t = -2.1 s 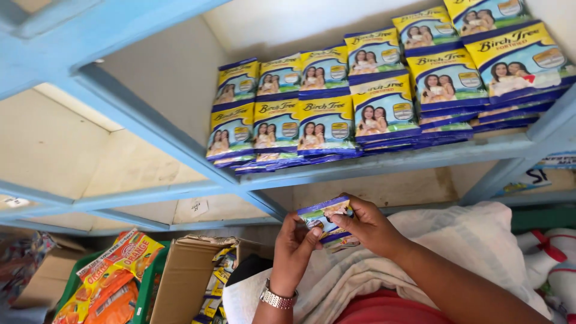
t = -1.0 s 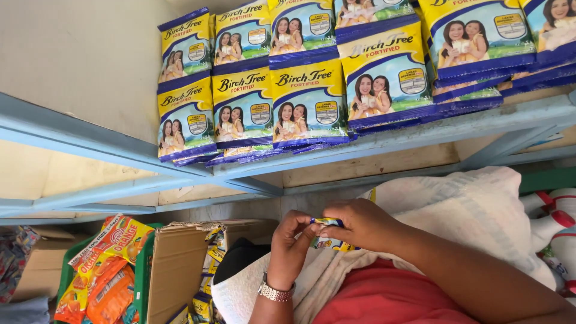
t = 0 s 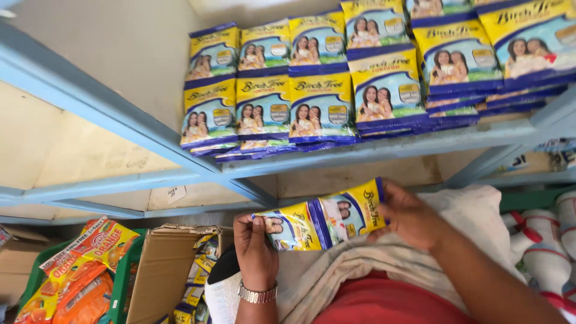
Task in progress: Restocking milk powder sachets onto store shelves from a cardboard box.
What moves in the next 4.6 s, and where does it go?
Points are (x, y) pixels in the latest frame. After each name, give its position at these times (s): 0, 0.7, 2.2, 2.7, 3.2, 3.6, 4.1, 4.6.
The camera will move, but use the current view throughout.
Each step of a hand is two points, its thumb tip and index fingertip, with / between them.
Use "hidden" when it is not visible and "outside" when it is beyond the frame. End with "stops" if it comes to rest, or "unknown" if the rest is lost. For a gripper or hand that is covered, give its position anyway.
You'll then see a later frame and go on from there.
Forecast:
yellow and blue Birch Tree twin sachet strip: (320, 222) (341, 189) (246, 64) (251, 73) (245, 87) (263, 86) (243, 62) (243, 62)
left hand: (257, 219)/(255, 220) (275, 222)/(275, 222) (226, 135)/(223, 137) (230, 138)/(227, 138) (248, 166)/(223, 135) (246, 180)/(226, 152) (200, 236)/(200, 227) (213, 250)/(213, 242)
right hand: (376, 211)/(364, 198) (399, 176)/(386, 170) outside (253, 6)/outside (207, 65)/(227, 26) (211, 60)/(225, 30) (241, 165)/(192, 112) (218, 168)/(165, 157)

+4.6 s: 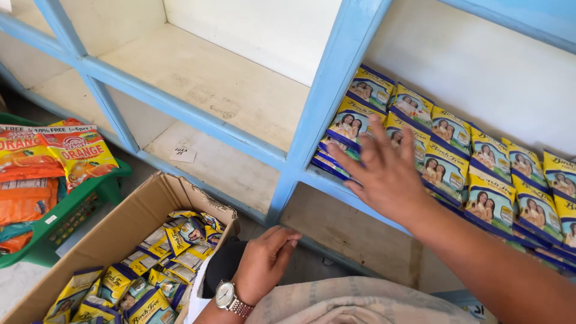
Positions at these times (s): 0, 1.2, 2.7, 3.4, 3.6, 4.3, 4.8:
left hand: (292, 244)/(297, 238) (295, 262)/(302, 255) (289, 261)/(298, 253) (290, 258)/(296, 253) (288, 259)/(295, 252) (192, 237)/(197, 231) (165, 263)/(171, 253)
right hand: (347, 181)/(334, 145) (388, 234)/(392, 221) (468, 259)/(473, 252) (471, 257)/(486, 243) (469, 254)/(485, 241) unknown

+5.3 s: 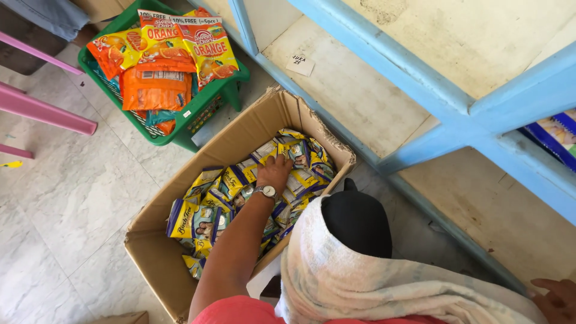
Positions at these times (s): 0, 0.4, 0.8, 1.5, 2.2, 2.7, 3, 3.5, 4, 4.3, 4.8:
yellow and blue Birch Tree sachet: hidden hidden hidden (345, 179) (426, 248) (428, 273) (431, 304) (288, 203) (285, 180) (280, 163) hidden
left hand: (283, 173)/(288, 164) (290, 161)/(285, 151) (292, 164)/(288, 159) (320, 174)/(320, 168) (414, 236)/(412, 229) (429, 252)/(427, 246) (440, 278)/(429, 268) (272, 179)/(271, 175) (269, 204)/(276, 192) (273, 212)/(279, 202) (273, 220)/(279, 209)
right hand: (531, 292)/(537, 280) (516, 283)/(520, 269) (511, 285)/(513, 274) (379, 205)/(381, 172) (449, 258)/(444, 239) (435, 286)/(427, 266) (420, 309)/(411, 286) (291, 213)/(288, 200) (288, 178)/(285, 150) (281, 177)/(277, 152) (276, 174)/(275, 157)

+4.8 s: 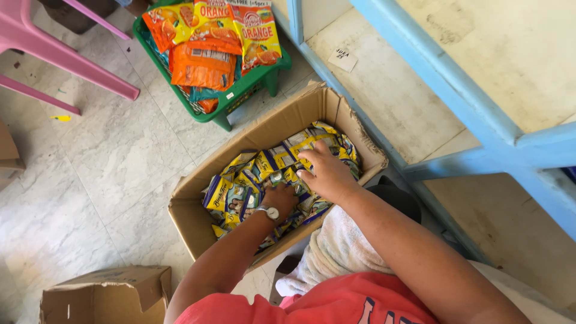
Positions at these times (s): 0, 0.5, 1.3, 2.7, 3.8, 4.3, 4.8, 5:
yellow and blue Birch Tree twin sachet strip: hidden (283, 170) (265, 177) (359, 230) outside outside outside outside
left hand: (286, 213)/(294, 203) (275, 168)/(264, 167) (258, 167)/(254, 158) (298, 197)/(302, 185) outside outside outside outside
right hand: (299, 173)/(300, 155) (290, 173)/(293, 164) (282, 172)/(283, 160) (395, 207)/(393, 193) outside outside outside outside

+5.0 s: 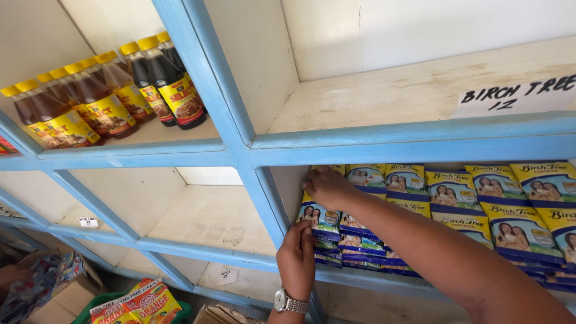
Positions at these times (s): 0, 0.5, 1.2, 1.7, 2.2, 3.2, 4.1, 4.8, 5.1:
yellow and blue Birch Tree twin sachet strip: (322, 198) (307, 214) hidden hidden hidden (329, 197) stops
left hand: (307, 229)/(309, 223) outside outside outside outside outside outside outside outside
right hand: (306, 184)/(309, 176) (321, 218)/(316, 208) outside outside outside outside/(307, 316) outside outside outside

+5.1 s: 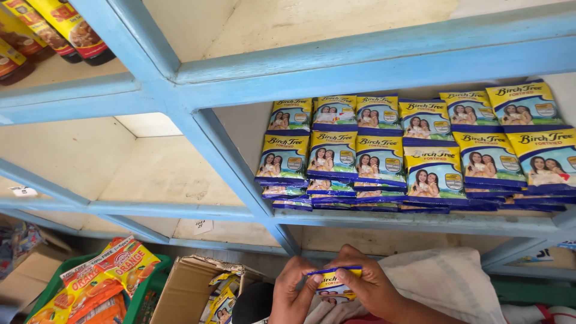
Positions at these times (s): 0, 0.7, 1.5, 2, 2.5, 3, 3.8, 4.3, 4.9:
yellow and blue Birch Tree twin sachet strip: (335, 282) (326, 287) (355, 249) (351, 172) (320, 112) (318, 128) hidden hidden hidden
left hand: (321, 276)/(319, 275) (304, 270)/(306, 273) (334, 284)/(335, 274) (324, 229)/(320, 213) (303, 147)/(300, 139) (302, 155)/(302, 144) (206, 301)/(211, 292) outside outside
right hand: (338, 273)/(330, 273) (332, 292)/(328, 282) (373, 229)/(366, 220) (370, 146)/(365, 138) (332, 77)/(335, 73) (307, 109)/(318, 90) unknown

